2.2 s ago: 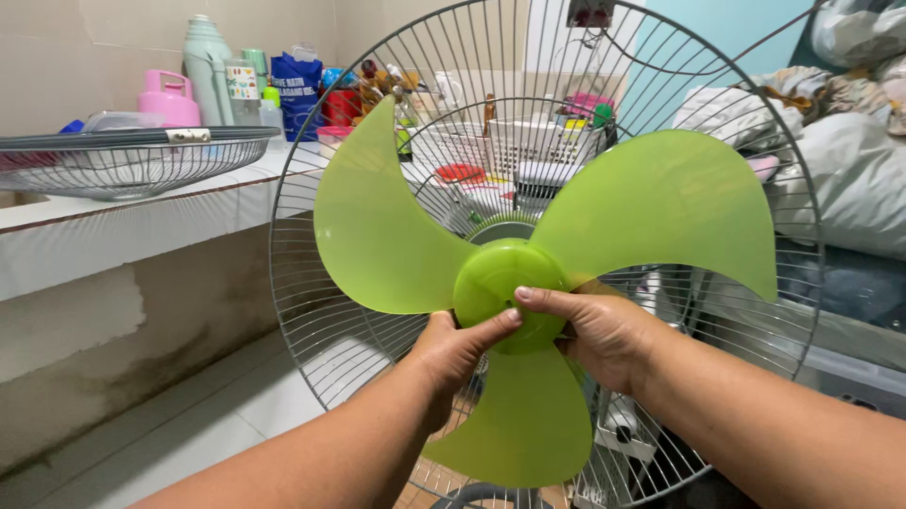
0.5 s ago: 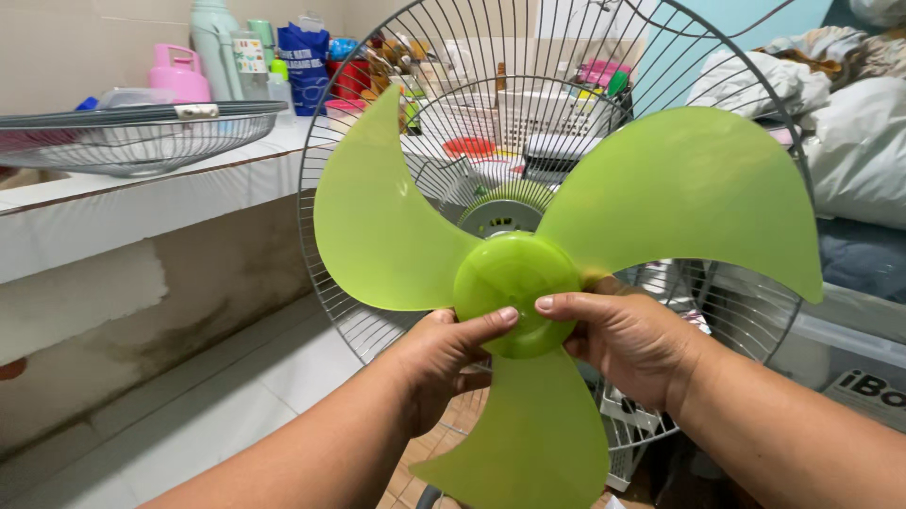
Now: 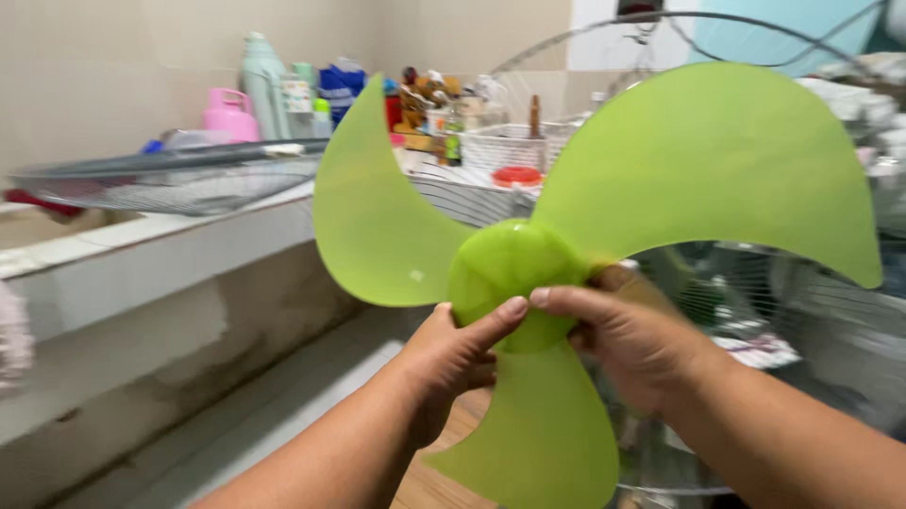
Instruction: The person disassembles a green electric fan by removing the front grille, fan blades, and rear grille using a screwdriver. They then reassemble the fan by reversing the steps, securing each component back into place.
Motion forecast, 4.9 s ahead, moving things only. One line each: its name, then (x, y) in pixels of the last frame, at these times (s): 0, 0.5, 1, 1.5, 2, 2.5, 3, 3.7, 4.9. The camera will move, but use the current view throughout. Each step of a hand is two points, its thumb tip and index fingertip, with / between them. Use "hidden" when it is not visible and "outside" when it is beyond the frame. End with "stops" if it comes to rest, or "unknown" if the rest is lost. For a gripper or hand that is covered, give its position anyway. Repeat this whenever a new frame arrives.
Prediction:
green three-blade fan propeller: (515, 286) (221, 251) outside (28, 117) (122, 154) (140, 172) (309, 144) stops
left hand: (518, 307)/(516, 307) (113, 370)/(156, 365) outside (6, 173)/(33, 184) outside (22, 148)/(23, 158) (20, 156)/outside (150, 213)/(132, 237) (579, 269)/(577, 267)
right hand: (545, 296)/(528, 277) (156, 252)/(173, 243) outside (39, 161)/(54, 152) (82, 108)/(113, 123) (89, 138)/(141, 149) (84, 172)/(112, 141) (258, 246)/(293, 206) (649, 232)/(636, 285)

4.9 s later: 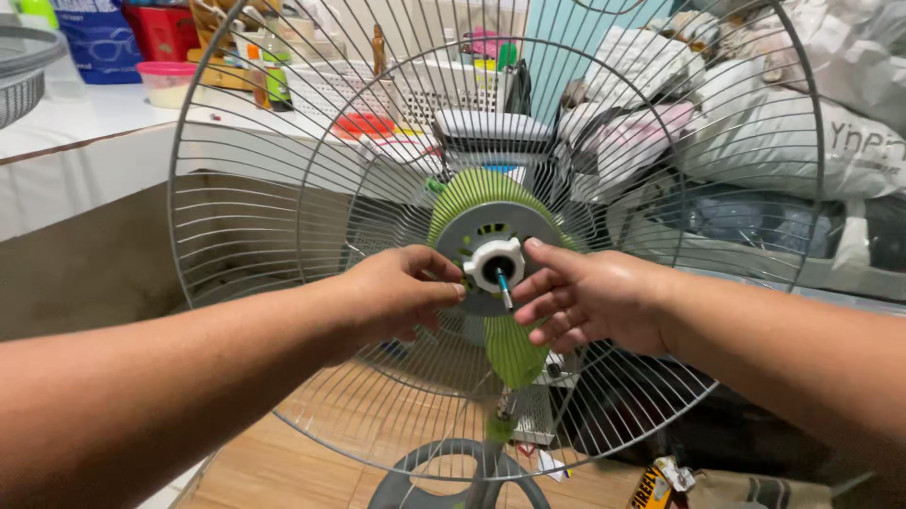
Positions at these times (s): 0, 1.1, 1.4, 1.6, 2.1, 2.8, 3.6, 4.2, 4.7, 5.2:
white plastic lock nut: (495, 266) (487, 271) (497, 268) (493, 267) (498, 271) (499, 270) (490, 263) (498, 268) (492, 278) (512, 251)
left hand: (461, 294)/(459, 286) (458, 261)/(485, 305) (471, 264)/(494, 297) (469, 267)/(494, 295) (472, 268)/(497, 291) (475, 263)/(487, 300) (519, 242)/(550, 284) (477, 264)/(502, 319) (423, 287)/(362, 303) (459, 257)/(407, 236)
right hand: (535, 243)/(524, 301) (503, 235)/(500, 303) (513, 233)/(508, 295) (523, 237)/(499, 300) (515, 231)/(507, 301) (519, 228)/(497, 297) (525, 241)/(498, 286) (517, 237)/(498, 300) (511, 243)/(497, 310) (535, 222)/(518, 282)

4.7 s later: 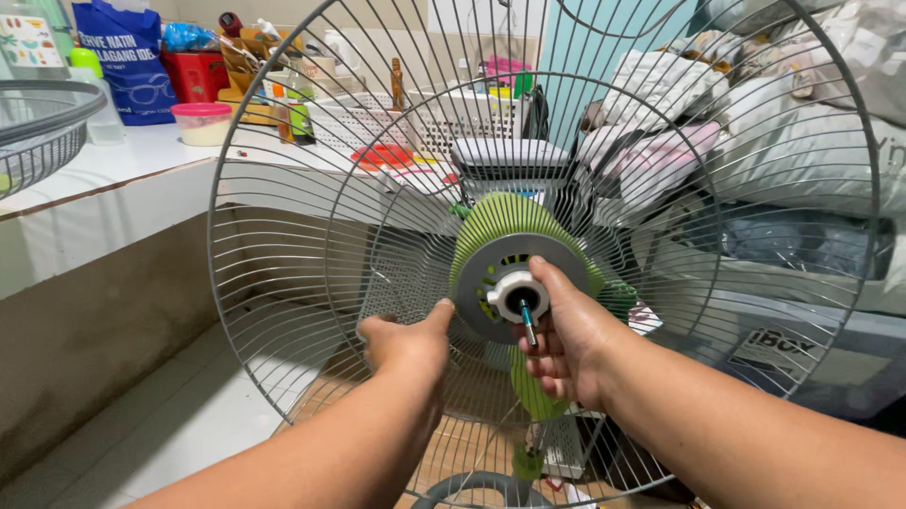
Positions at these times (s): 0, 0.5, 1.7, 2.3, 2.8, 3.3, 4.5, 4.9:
fan head with rear wire grille: (520, 283) (537, 262) (534, 245) (540, 254) (576, 240) (628, 216) (734, 252) (729, 261)
white plastic lock nut: (520, 297) (540, 268) (537, 252) (541, 263) (570, 251) (622, 229) (639, 229) (653, 231)
left hand: (448, 305)/(385, 322) (484, 275)/(430, 253) (453, 246)/(435, 220) (293, 192)/(285, 209) (363, 3)/(357, 26) outside (416, 282)/(373, 243) (402, 196)/(417, 207)
right hand: (539, 260)/(525, 331) (564, 238)/(547, 301) (590, 220)/(535, 293) (587, 237)/(545, 301) (612, 241)/(563, 297) (641, 187)/(648, 262) (667, 198)/(698, 209) (686, 215)/(710, 222)

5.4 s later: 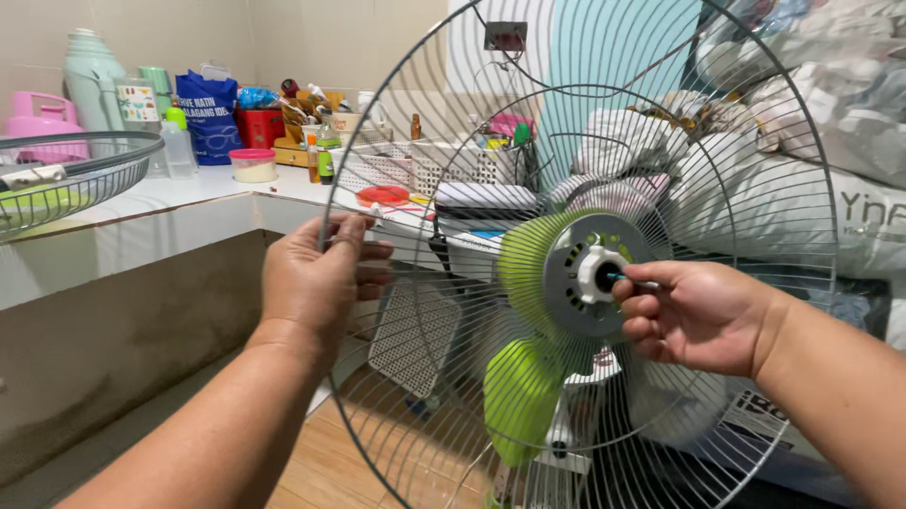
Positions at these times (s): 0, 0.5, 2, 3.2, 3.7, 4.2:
fan head with rear wire grille: (595, 274) (587, 272) (577, 265) (578, 260) (581, 262) (585, 259)
white plastic lock nut: (600, 274) (591, 271) (577, 265) (571, 257) (573, 264) (583, 262)
left hand: (362, 216)/(375, 218) (367, 233)/(370, 232) (540, 322)/(539, 222) (559, 342)/(568, 220) (556, 295)/(577, 231) (562, 292)/(580, 225)
right hand: (629, 269)/(631, 292) (610, 265)/(625, 302) (575, 263)/(585, 263) (566, 255)/(584, 264) (571, 265)/(587, 268) (591, 293)/(616, 252)

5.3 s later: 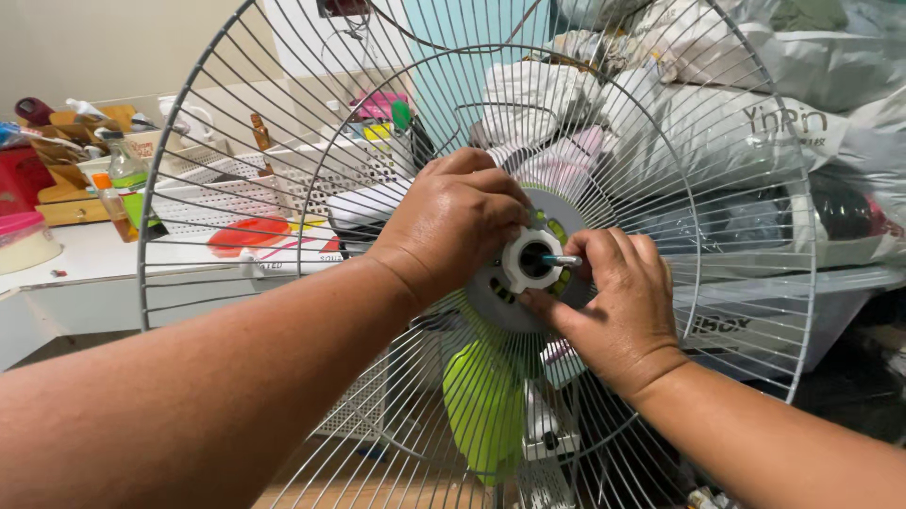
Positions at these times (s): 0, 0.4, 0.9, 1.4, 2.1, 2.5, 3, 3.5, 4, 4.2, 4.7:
fan head with rear wire grille: (527, 259) (517, 243) (504, 253) (504, 252) (510, 260) (511, 261) (518, 258) (510, 259) stops
white plastic lock nut: (532, 260) (521, 243) (514, 250) (512, 251) (515, 260) (515, 260) (523, 257) (519, 257) (522, 255) (524, 254) (516, 256)
left hand: (513, 233)/(525, 219) (493, 224)/(496, 212) (479, 237)/(500, 221) (474, 237)/(503, 220) (476, 243)/(489, 241) (478, 239)/(489, 238) (485, 243)/(492, 238) (464, 232)/(505, 186) (472, 224)/(507, 165) stops
right hand: (532, 302)/(572, 252) (502, 303)/(561, 235) (490, 278)/(542, 231) (495, 285)/(521, 222) (518, 296)/(505, 222) (521, 301)/(535, 236) (542, 291)/(512, 223) (478, 273)/(542, 234) (507, 294)/(566, 233) (515, 290)/(550, 235) (496, 297)/(545, 215)

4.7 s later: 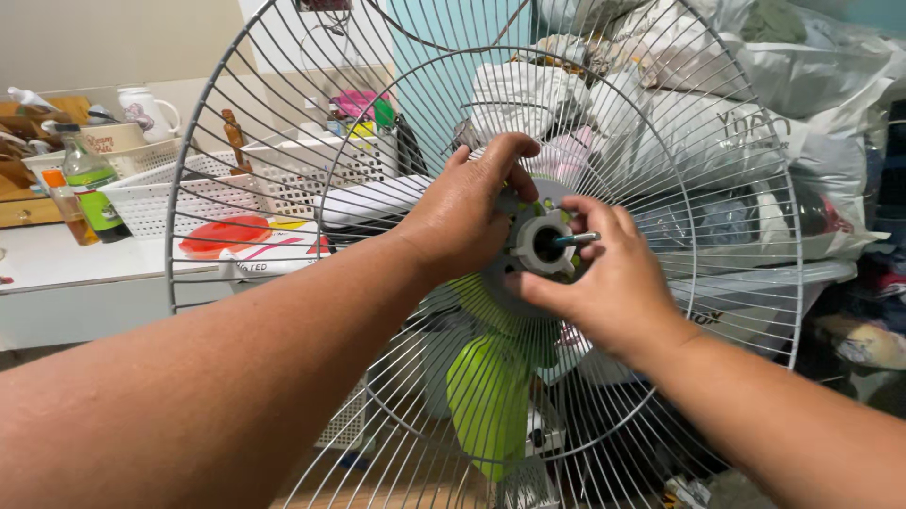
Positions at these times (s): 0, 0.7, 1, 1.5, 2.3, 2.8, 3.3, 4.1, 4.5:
left hand: (497, 217)/(536, 154) (505, 317)/(465, 162) (503, 312)/(482, 173) (500, 307)/(491, 177) stops
right hand: (525, 284)/(570, 204) (525, 264)/(558, 218) (537, 267)/(551, 207) (512, 260)/(542, 208) (539, 274)/(548, 209) (504, 262)/(563, 213) (520, 269)/(556, 200) (590, 250)/(554, 214) (544, 206)/(544, 193)

